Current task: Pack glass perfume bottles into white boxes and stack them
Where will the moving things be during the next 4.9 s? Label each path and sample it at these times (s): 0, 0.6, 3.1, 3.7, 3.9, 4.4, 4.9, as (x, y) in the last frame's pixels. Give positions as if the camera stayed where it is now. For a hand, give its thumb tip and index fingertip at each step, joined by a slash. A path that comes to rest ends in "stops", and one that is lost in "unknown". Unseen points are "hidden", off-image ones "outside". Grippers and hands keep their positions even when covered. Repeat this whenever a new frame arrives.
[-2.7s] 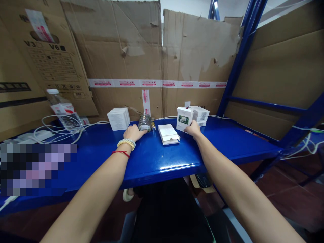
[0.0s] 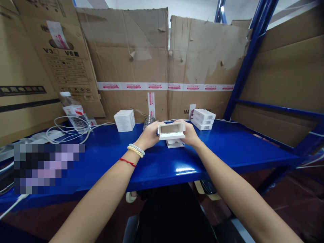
white box with flower picture: (171, 130) (154, 137) (167, 133) (169, 121) (141, 108) (125, 117) (128, 120)
white box with open end flap: (175, 143) (175, 143) (175, 143) (175, 143) (175, 143) (182, 130) (187, 131)
left hand: (162, 133)/(167, 128) (151, 131)/(153, 127) unknown
right hand: (175, 133)/(172, 126) (187, 129)/(184, 124) (169, 137)/(175, 109) (170, 131)/(181, 109) (168, 134)/(171, 118) (174, 140)/(173, 137) (154, 130)/(156, 123)

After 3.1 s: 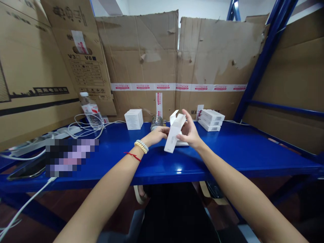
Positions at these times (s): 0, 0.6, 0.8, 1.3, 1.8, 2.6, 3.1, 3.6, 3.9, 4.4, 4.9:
white box with flower picture: (174, 132) (176, 121) (149, 108) (135, 115) (137, 119) (123, 120) (122, 119) (131, 121) (134, 123) (133, 122) (154, 121)
white box with open end flap: (182, 142) (182, 142) (182, 142) (188, 129) (193, 131) stops
round glass perfume bottle: hidden hidden (157, 129) (157, 129) (157, 129) (156, 128) (156, 130) (154, 133) (154, 133) (161, 136) (161, 135)
right hand: (176, 135)/(182, 109) (177, 130)/(189, 109) (175, 133)/(178, 118) (180, 139)/(180, 136) (162, 128)/(163, 122) (157, 133)/(160, 124) (159, 132)/(160, 126) (161, 132)/(157, 127) (155, 135)/(154, 127) (163, 137)/(162, 131) (148, 132)/(154, 127)

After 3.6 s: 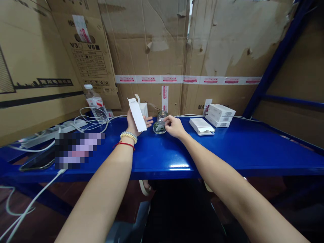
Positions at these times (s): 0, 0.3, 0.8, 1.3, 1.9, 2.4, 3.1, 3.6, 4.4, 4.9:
white box with flower picture: (137, 115) (140, 117) (139, 116) (161, 115) (146, 108) (148, 118) stops
round glass perfume bottle: (160, 128) (160, 127) (167, 130) (167, 130) (167, 130) (167, 130) (169, 130) (170, 128) (172, 127) (173, 127)
small spray pump with tube: hidden hidden hidden hidden hidden hidden hidden (180, 132) (178, 122) (176, 115)
right hand: (168, 127)/(163, 122) (161, 130)/(160, 121) (170, 132)/(169, 126) (156, 126)/(161, 121) (176, 117)/(172, 115) (174, 127)/(170, 124) (182, 132)/(179, 129) (185, 128)/(184, 126) (182, 134)/(180, 132) (179, 117)/(177, 116)

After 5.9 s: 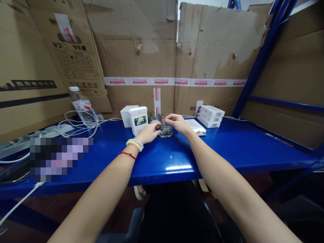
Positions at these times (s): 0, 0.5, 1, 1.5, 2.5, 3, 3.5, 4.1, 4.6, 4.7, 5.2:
left hand: (161, 131)/(162, 125) (160, 131)/(161, 126) (160, 130)/(162, 125) (160, 130)/(162, 126) (159, 131)/(164, 128) (160, 132)/(163, 127) (162, 133)/(164, 128) (161, 133)/(164, 127) (161, 132)/(165, 127) (161, 132)/(165, 127) (145, 117)/(144, 108)
right hand: (165, 120)/(165, 121) (164, 120)/(164, 121) (164, 120)/(163, 120) (165, 121)/(162, 121) (163, 129)/(164, 123) (163, 129)/(166, 119) (166, 123)/(165, 124) (166, 122)/(165, 123) (166, 121)/(165, 124) (166, 121)/(165, 124) (173, 117)/(171, 124)

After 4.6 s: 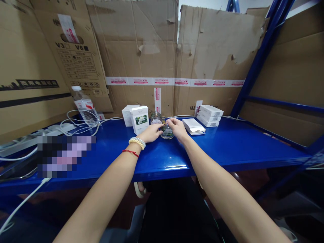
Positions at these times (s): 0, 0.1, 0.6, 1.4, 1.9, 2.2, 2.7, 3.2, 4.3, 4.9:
white box with flower picture: (141, 119) (141, 119) (143, 120) (142, 120) (143, 120) (145, 122) (150, 127) stops
small metallic bottle cap: hidden hidden hidden hidden (179, 125) (179, 125) hidden hidden hidden (169, 117)
left hand: (162, 131)/(165, 126) (162, 131)/(166, 126) (146, 116)/(145, 108) (140, 116)/(136, 109) (139, 113)/(138, 108) (142, 114)/(140, 111) (149, 118)/(148, 117) (142, 110)/(146, 119) (151, 123)/(147, 113) (152, 122)/(147, 114)
right hand: (167, 120)/(166, 124) (167, 121)/(166, 123) (174, 116)/(171, 123) (166, 133)/(167, 126) (165, 135)/(166, 127) (166, 135)/(166, 128) (167, 134)/(168, 127) (168, 134)/(169, 127) (179, 129)/(175, 128) (172, 115)/(171, 113)

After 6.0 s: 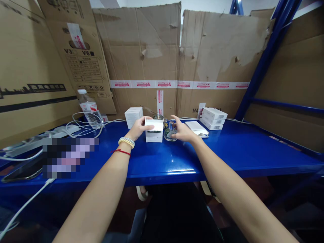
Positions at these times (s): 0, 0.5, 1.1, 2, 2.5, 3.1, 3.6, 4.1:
white box with flower picture: (154, 130) (160, 137) (163, 143) (165, 138) (168, 133) stops
round glass perfume bottle: (171, 133) (178, 118) (169, 126) hidden hidden hidden hidden hidden
small metallic bottle cap: (171, 125) (188, 110) (173, 118) hidden hidden hidden hidden hidden
left hand: (155, 127)/(153, 121) (164, 130)/(162, 125) (171, 135)/(169, 132) (168, 129)/(163, 122) (166, 128)/(165, 119) (161, 126)/(161, 116) (167, 141)/(169, 132) (157, 122)/(163, 118)
right hand: (173, 136)/(169, 120) (179, 116)/(181, 116) (169, 127)/(173, 125) (169, 124)/(167, 125) (180, 117)/(180, 118) (179, 121)/(179, 119) (175, 126)/(175, 126) (175, 118)/(176, 122)

